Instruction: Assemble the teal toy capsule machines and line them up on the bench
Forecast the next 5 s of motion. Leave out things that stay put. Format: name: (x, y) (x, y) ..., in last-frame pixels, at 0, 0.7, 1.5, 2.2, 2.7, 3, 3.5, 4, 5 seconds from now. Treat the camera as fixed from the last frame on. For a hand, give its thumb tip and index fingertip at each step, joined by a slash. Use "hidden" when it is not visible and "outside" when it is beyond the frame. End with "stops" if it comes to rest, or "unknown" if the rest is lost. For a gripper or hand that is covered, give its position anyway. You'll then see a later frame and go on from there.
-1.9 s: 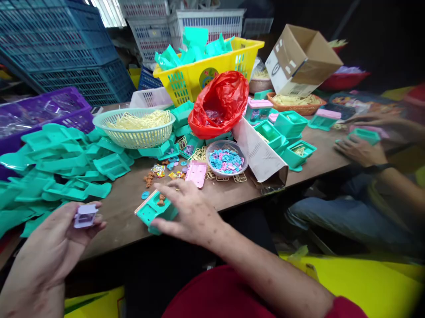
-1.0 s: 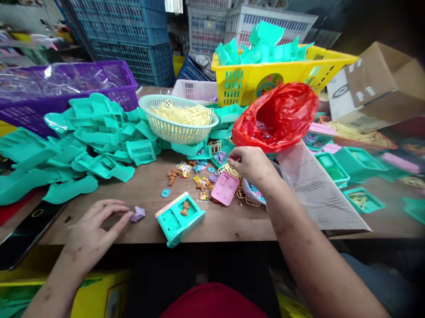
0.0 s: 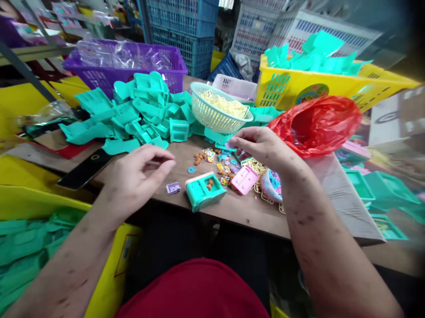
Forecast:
small lilac plastic box insert: (173, 188) (173, 188) (173, 188) (173, 188) (173, 188) (173, 188) (173, 188) (173, 188) (186, 184)
left hand: (174, 162)/(174, 160) (200, 187)/(200, 185) (198, 188)/(196, 195) (196, 187)/(194, 191) (195, 190)/(194, 193) (195, 191)/(195, 196) (196, 189)/(193, 192) (174, 178)/(173, 175) (186, 192)/(182, 189)
right hand: (230, 140)/(230, 146) (202, 185)/(198, 184) (200, 187)/(199, 188) (201, 186)/(201, 187) (201, 187)/(203, 189) (201, 189)/(203, 191) (200, 187)/(203, 189) (201, 188)/(201, 188) (211, 192)/(210, 177)

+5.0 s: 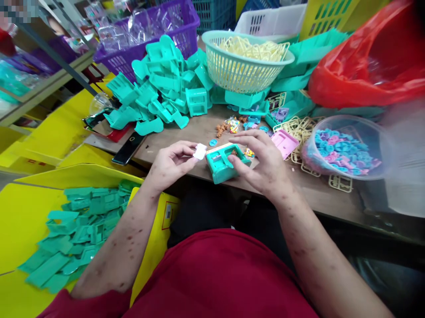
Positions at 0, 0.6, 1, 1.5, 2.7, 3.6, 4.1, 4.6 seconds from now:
small lilac plastic box insert: (200, 152) (213, 159) (203, 145) (219, 157) hidden hidden (217, 157) (217, 153)
left hand: (201, 161)/(198, 159) (216, 178)/(217, 144) (205, 154)/(212, 142) (218, 163)/(229, 163) unknown
right hand: (228, 159)/(225, 142) (226, 171)/(225, 127) (211, 176)/(236, 131) (221, 177)/(227, 139) (220, 177)/(236, 136) (220, 176)/(235, 137) (221, 174)/(235, 136) (213, 173)/(222, 148)

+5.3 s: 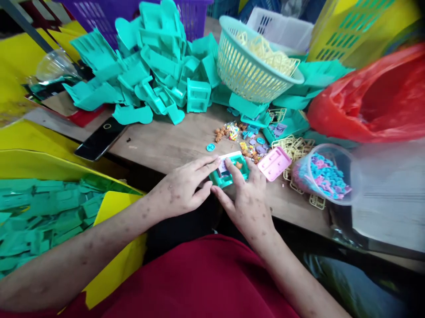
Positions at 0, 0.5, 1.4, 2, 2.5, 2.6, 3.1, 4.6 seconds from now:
small lilac plastic box insert: (223, 166) (221, 164) (218, 159) (218, 159) (218, 159) (218, 159) hidden (223, 160)
left hand: (211, 179)/(225, 160) (226, 167)/(219, 161) (230, 156)/(218, 146) (226, 155)/(218, 147) (198, 127)/(204, 132) (203, 127)/(206, 130) (223, 156)/(224, 152) (225, 161)/(225, 159)
right hand: (214, 187)/(226, 160) (210, 185)/(224, 164) (335, 158)/(328, 152) (314, 168)/(310, 161) (320, 175)/(318, 171) (332, 166)/(330, 163) (221, 158)/(220, 156) (220, 180)/(234, 149)

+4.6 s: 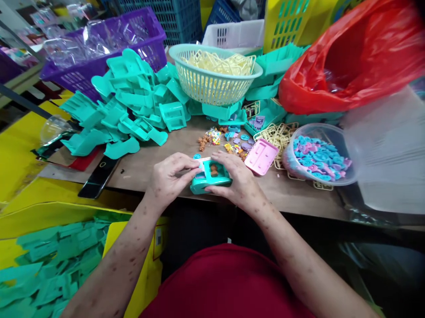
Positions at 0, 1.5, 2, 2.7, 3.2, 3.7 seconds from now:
teal toy capsule machine with pink base: (211, 177) (209, 176) (191, 185) (208, 185) (213, 179) (216, 175)
small lilac plastic box insert: (201, 170) hidden (179, 179) hidden hidden hidden
left hand: (201, 170)/(201, 168) (193, 178)/(202, 170) (172, 202)/(171, 175) (238, 204)/(235, 174) (219, 177)/(224, 164) (225, 175)/(225, 164)
right hand: (206, 190)/(208, 157) (264, 115)/(260, 101) (303, 45)/(303, 34) (244, 168)/(222, 159) (233, 178)/(235, 152) (226, 171)/(223, 159)

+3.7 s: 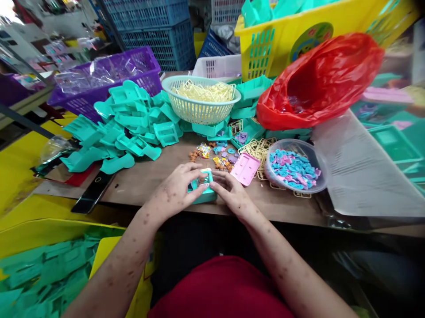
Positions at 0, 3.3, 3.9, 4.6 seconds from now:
teal toy capsule machine with pink base: hidden (299, 203) (213, 198) (193, 192)
left hand: (209, 187)/(210, 177) (290, 219)/(285, 178) (207, 192)/(202, 188) (159, 178)/(160, 179)
right hand: (210, 183)/(210, 172) outside (259, 222)/(252, 204) (218, 166)/(218, 165)

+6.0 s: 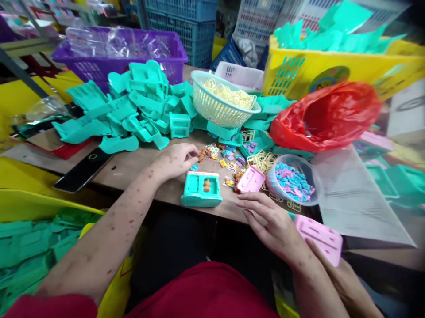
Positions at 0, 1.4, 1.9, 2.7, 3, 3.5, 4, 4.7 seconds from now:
teal toy capsule machine with pink base: (317, 238) (317, 238) (317, 238) (288, 212) (287, 210) (288, 209) (281, 209) (286, 210)
left hand: (197, 160)/(198, 158) (251, 146)/(257, 141) (252, 150)/(252, 149) (252, 143)/(255, 142) (253, 150)/(256, 149) (255, 149)/(258, 149) (254, 142)/(258, 143) (250, 148)/(257, 147)
right hand: (246, 212)/(235, 205) (254, 241)/(246, 237) (273, 244)/(267, 238) (283, 221)/(292, 200) (281, 220)/(291, 199) (279, 220)/(290, 198) stops

